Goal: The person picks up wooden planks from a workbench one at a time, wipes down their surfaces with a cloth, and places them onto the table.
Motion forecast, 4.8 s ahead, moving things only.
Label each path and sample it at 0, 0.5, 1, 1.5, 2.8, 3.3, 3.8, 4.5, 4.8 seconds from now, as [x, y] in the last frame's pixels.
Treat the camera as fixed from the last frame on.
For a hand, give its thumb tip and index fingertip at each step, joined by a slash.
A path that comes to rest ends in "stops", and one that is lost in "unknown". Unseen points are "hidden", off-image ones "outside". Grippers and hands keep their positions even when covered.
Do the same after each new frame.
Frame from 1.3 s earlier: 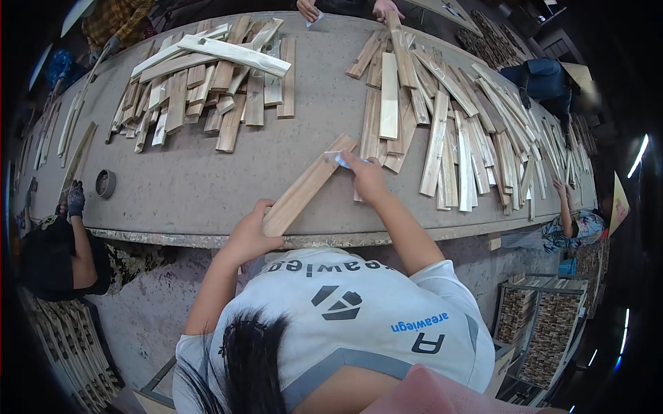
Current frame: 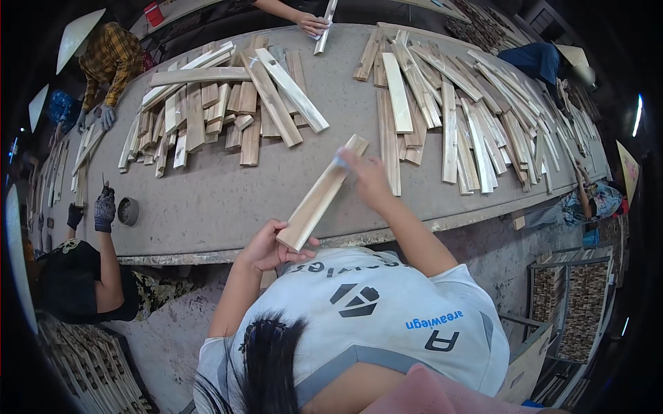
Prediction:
small blue-backed sanding cloth: [341, 160] [333, 154] [304, 173] [352, 146] [344, 145] [347, 150] [442, 126] [425, 161] [422, 166]
reddish-brown plank with pale edge: [322, 194] [322, 193] [317, 180] [324, 176] [376, 107] stops
tan plank with chalk cross: [272, 97] [272, 97] [272, 97] [272, 97] [314, 181] [318, 191] [391, 131] [450, 131] [450, 131]
light brown grained plank: [296, 83] [296, 83] [296, 83] [296, 83] [296, 83] [296, 83] [296, 83] [296, 83] [326, 81]
left hand: [285, 222]/[310, 226] [287, 216]/[299, 217] [274, 203]/[296, 203] [287, 192]/[308, 192] [304, 231]/[290, 195] [292, 218]/[302, 219] [359, 171]/[357, 145] [299, 133]/[295, 109] [298, 139]/[299, 115]
right hand: [359, 178]/[339, 158] [352, 167]/[331, 151] [338, 179]/[311, 164] [363, 169]/[351, 140] [364, 162]/[344, 139] [351, 166]/[339, 146] [429, 144]/[453, 119] [416, 174]/[437, 146] [415, 182]/[433, 148]

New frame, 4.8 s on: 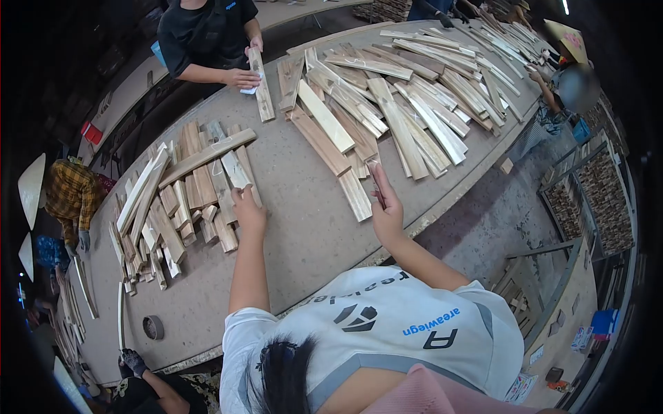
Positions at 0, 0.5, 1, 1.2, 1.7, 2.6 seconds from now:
small blue-backed sanding cloth: [377, 186] [303, 235] [272, 272] [278, 215] [379, 153] [365, 178]
light brown grained plank: [246, 166] [271, 249] [261, 270] [264, 269] [339, 135] [339, 135]
long grayish-tan plank: [208, 155] [208, 155] [208, 155] [208, 155] [208, 155] [249, 187]
left hand: [261, 209]/[251, 187] [295, 298]/[275, 277] [257, 304]/[279, 299] [267, 305]/[272, 294] [247, 190]/[242, 180] [244, 224]/[224, 204]
right hand: [378, 204]/[378, 164] [329, 245]/[302, 230] [297, 256]/[267, 255] [303, 221]/[278, 202] [375, 169]/[384, 132] [365, 196]/[358, 160]

